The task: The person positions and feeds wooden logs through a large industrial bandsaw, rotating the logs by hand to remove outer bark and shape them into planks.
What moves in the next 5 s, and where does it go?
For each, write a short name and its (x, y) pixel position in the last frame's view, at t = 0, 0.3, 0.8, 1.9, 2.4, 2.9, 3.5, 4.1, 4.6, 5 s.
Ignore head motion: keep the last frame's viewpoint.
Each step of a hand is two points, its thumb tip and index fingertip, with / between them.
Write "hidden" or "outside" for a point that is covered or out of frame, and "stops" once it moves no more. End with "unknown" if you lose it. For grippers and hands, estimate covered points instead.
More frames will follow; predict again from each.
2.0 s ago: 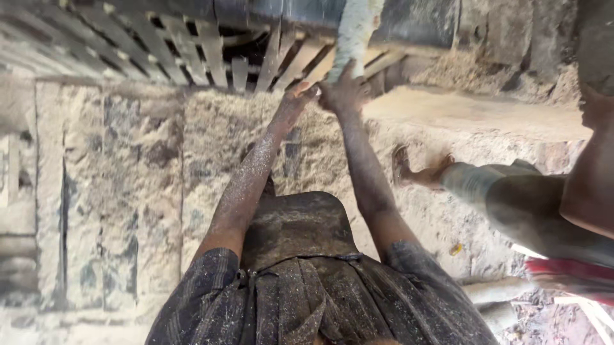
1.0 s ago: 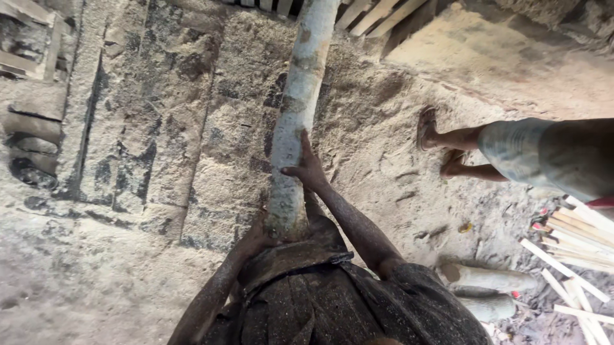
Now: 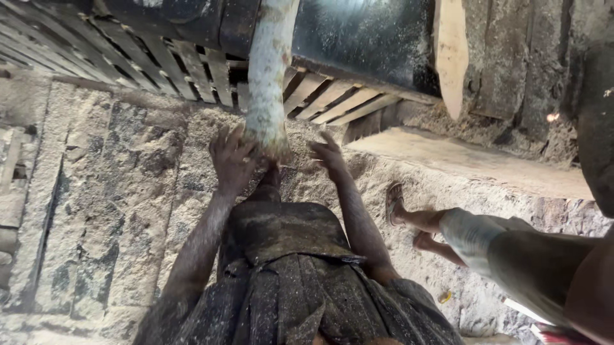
slender pale-barked log: (271, 72) (300, 23) (281, 28) hidden hidden (195, 164) (201, 254) (197, 218) (222, 110) (255, 31)
light sawn plank with tapered end: (451, 53) (451, 53) (422, 76) (333, 189) (168, 280) hidden hidden hidden hidden hidden
left hand: (262, 152)/(254, 142) (286, 83)/(281, 70) (314, 112)/(311, 85) (332, 225)/(340, 224) (191, 253)/(195, 234) (206, 231)/(208, 206) outside/(202, 310) (208, 321)/(198, 293) (226, 184)/(216, 165) (262, 63)/(249, 44)
right hand: (314, 145)/(321, 133) (424, 132)/(419, 127) (435, 141)/(433, 136) (370, 320)/(389, 296) (261, 271)/(248, 253) (260, 94)/(260, 82) (218, 281)/(253, 240) (211, 235)/(245, 196) (267, 184)/(279, 167) (307, 194)/(317, 185)

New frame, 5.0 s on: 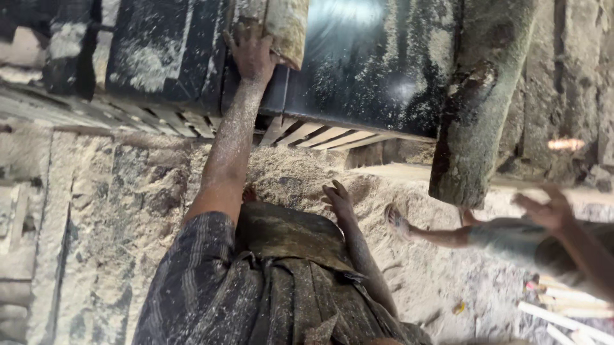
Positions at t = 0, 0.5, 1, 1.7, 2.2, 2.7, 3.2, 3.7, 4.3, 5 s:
slender pale-barked log: (278, 29) (257, 48) (264, 6) hidden hidden hidden hidden hidden hidden hidden
thick dark-barked log: (480, 98) (480, 98) (443, 139) (387, 150) (351, 195) (376, 224) (430, 212) (326, 298) outside outside
left hand: (281, 61)/(270, 42) (273, 137)/(249, 100) (410, 206)/(395, 189) (333, 170)/(344, 159) (294, 252)/(290, 227) (320, 299)/(302, 261) (367, 244)/(394, 237) (283, 281)/(316, 269) outside/(252, 336) outside
right hand: (325, 189)/(332, 182) (437, 230)/(417, 225) (459, 201)/(438, 202) (397, 199)/(385, 182) (340, 239)/(329, 232) (359, 258)/(345, 249) (454, 257)/(422, 248) outside/(356, 299) outside outside

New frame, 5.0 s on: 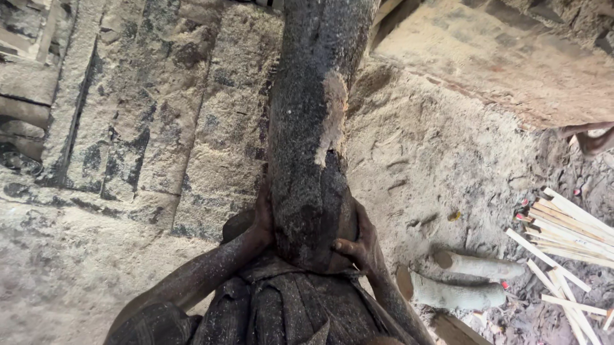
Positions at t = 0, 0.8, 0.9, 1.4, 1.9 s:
thick dark-barked log: (313, 129) (324, 114) (328, 114) (329, 115) (334, 109)
left hand: (264, 181)/(284, 181) (275, 168)/(299, 173) (278, 168)/(298, 171) (281, 169)/(302, 170) (287, 163)/(306, 168)
right hand: (332, 245)/(348, 201) (341, 228)/(355, 189) (343, 228)/(358, 189) (347, 231)/(365, 189) (352, 223)/(366, 184)

